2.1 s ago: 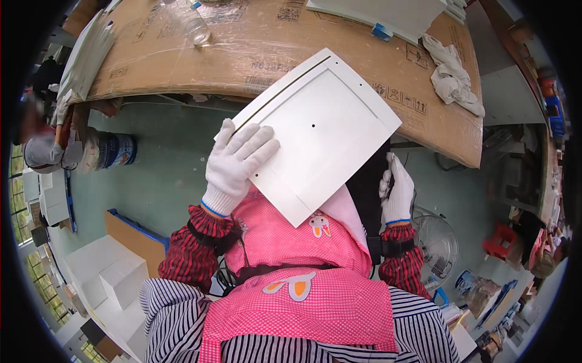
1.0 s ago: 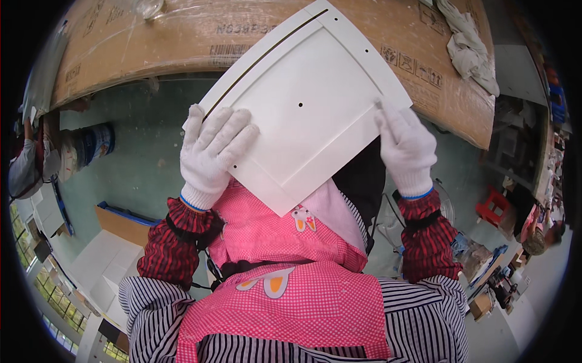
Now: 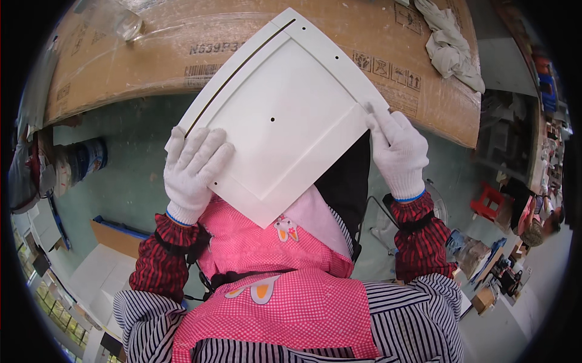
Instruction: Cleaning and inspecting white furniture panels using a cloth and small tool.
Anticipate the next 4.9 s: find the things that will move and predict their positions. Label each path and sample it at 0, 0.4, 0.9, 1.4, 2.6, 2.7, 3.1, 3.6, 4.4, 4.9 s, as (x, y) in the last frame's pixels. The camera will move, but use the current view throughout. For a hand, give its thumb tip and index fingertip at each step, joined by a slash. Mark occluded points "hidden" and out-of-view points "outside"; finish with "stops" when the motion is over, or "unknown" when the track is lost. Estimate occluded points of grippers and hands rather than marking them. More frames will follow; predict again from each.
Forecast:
small metal scraper blade: (368, 108) (366, 107) (369, 106) (369, 105) (373, 113) (390, 109) (383, 110) (386, 109) (388, 106) (323, 148)
right hand: (375, 122)/(376, 101) (371, 118)/(371, 99) (372, 118)/(373, 102) (373, 120)/(373, 102) (372, 126)/(378, 105) (382, 122)/(388, 104) (385, 121)/(388, 105) (386, 120)/(389, 105) (387, 117)/(390, 101) (333, 168)/(325, 142)

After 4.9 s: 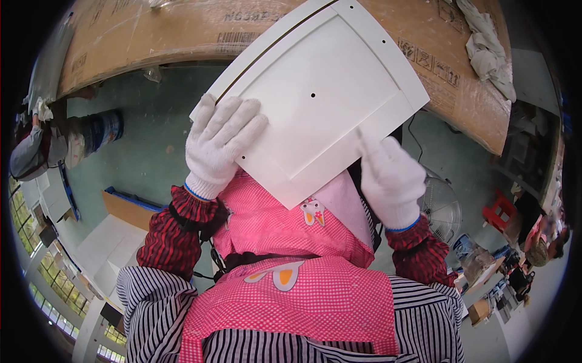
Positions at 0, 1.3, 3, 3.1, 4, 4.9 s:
white furniture panel with groove: (313, 95) (310, 95) (315, 72) (319, 70) (381, 93) (361, 70)
small metal scraper blade: (358, 132) (392, 114) (437, 67) (434, 60) hidden (389, 52)
left hand: (250, 133)/(260, 117) (248, 132)/(257, 117) (279, 131)/(274, 116) (283, 134)/(275, 116) (311, 198)/(309, 158) (302, 182)/(300, 164)
right hand: (366, 155)/(362, 126) (385, 139)/(384, 114) (440, 78)/(442, 65) (436, 73)/(436, 59) (409, 71)/(404, 54) (396, 63)/(394, 55)

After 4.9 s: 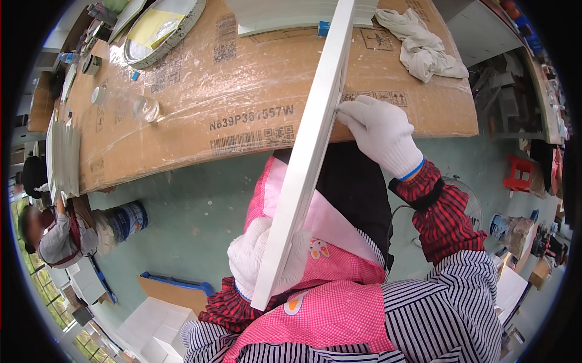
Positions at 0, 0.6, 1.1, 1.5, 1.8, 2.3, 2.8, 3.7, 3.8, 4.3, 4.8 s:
small metal scraper blade: (336, 109) (339, 102) (340, 96) (340, 94) (330, 128) (342, 90) (338, 101) (341, 93) (341, 92) (332, 110) (330, 135)
left hand: (300, 235)/(292, 224) (303, 235)/(296, 229) (303, 235)/(293, 227) (298, 233)/(286, 222) (297, 231)/(284, 223) (294, 231)/(287, 226) (298, 232)/(289, 226) (296, 232)/(286, 224) (298, 231)/(287, 222) (284, 230)/(283, 214) (292, 230)/(295, 216)
right hand: (345, 116)/(342, 108) (344, 112)/(343, 106) (346, 103)/(347, 98) (348, 99)/(348, 95) (343, 134)/(340, 126) (347, 98)/(348, 93) (344, 109)/(344, 101) (344, 101)/(346, 97) (346, 100)/(349, 96) (340, 118)/(340, 109) (337, 138)/(339, 137)

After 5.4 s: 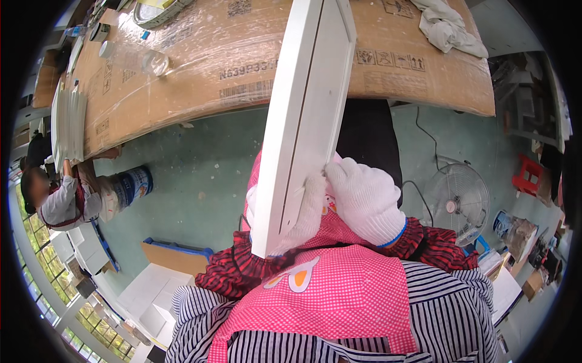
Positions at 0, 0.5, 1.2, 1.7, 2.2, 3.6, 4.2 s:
white furniture panel with groove: (318, 104) (319, 101) (320, 98) (301, 88) (300, 78) (302, 85) (314, 115)
small metal scraper blade: (324, 171) (324, 168) (370, 146) hidden hidden (351, 136) (399, 101)
left hand: (301, 179)/(306, 169) (314, 176)/(309, 166) (305, 220)/(277, 167) (243, 123)/(249, 114) (294, 153)/(282, 137) (306, 156)/(301, 146) (220, 150)/(226, 138)
right hand: (333, 192)/(337, 175) (332, 181)/(338, 170) (381, 141)/(370, 154) (416, 135)/(398, 151) (380, 103)/(379, 91) (361, 130)/(353, 145) (406, 103)/(396, 114)

